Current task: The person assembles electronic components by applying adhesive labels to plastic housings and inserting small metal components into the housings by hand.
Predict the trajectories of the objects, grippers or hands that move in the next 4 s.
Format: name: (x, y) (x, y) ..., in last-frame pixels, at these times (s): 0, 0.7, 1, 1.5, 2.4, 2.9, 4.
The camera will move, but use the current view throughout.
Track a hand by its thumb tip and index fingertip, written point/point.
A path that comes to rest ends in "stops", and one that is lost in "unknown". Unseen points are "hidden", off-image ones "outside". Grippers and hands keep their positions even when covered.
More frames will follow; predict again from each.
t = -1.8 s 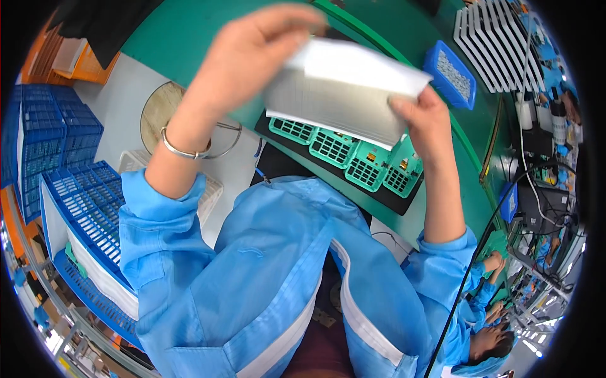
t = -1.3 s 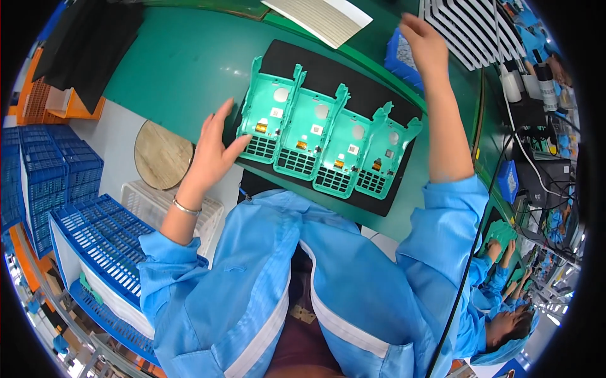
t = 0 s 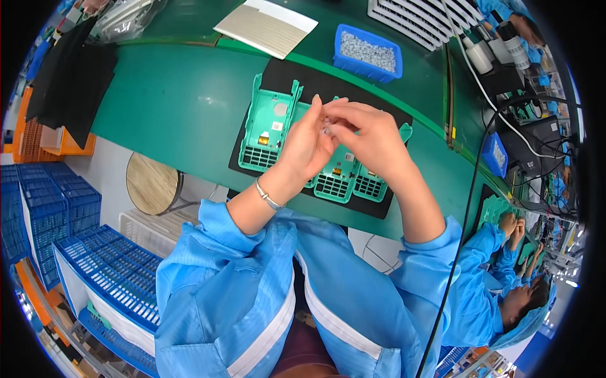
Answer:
handful of small grey components: (328, 126) (323, 165) (324, 192) (314, 197) (304, 190) (293, 190) (288, 184)
left hand: (313, 97)/(346, 103) (316, 136)/(343, 139) (320, 161)/(345, 167) (326, 182)/(339, 173) (313, 176)/(319, 176) (300, 172)/(305, 170) (296, 166)/(303, 164)
right hand: (337, 127)/(331, 117) (339, 166)/(337, 159) (338, 192)/(336, 186) (384, 186)/(387, 185) (380, 157)/(383, 158) (374, 153)/(375, 155) (375, 164)/(371, 150)

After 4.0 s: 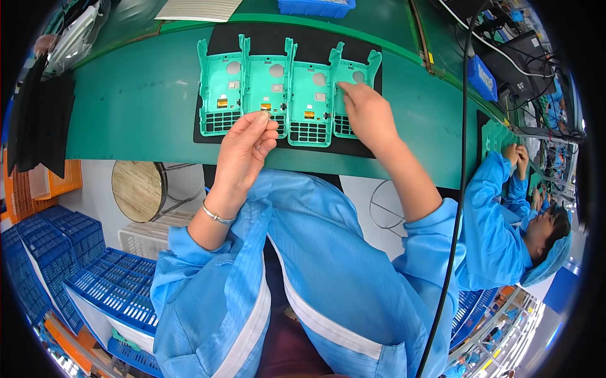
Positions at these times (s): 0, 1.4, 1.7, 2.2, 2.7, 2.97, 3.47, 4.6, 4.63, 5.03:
handful of small grey components: (257, 140) (269, 140) (259, 140) (238, 143) (235, 132) (237, 130) (246, 138) (242, 140) (240, 139) (214, 141)
left hand: (259, 118)/(267, 115) (263, 121)/(271, 116) (257, 118)/(270, 107) (230, 117)/(244, 107) (220, 109)/(244, 100) (217, 107)/(245, 97) (225, 111)/(258, 102) (244, 118)/(254, 108) (240, 118)/(250, 106) (205, 118)/(215, 102)
right hand: (349, 100)/(341, 86) (284, 124)/(283, 119) (309, 93)/(314, 95) (307, 94)/(310, 94) (316, 112)/(304, 96) (309, 108)/(299, 95) (257, 121)/(256, 121) (267, 91)/(274, 92) (267, 88)/(274, 90) (268, 85)/(274, 89)

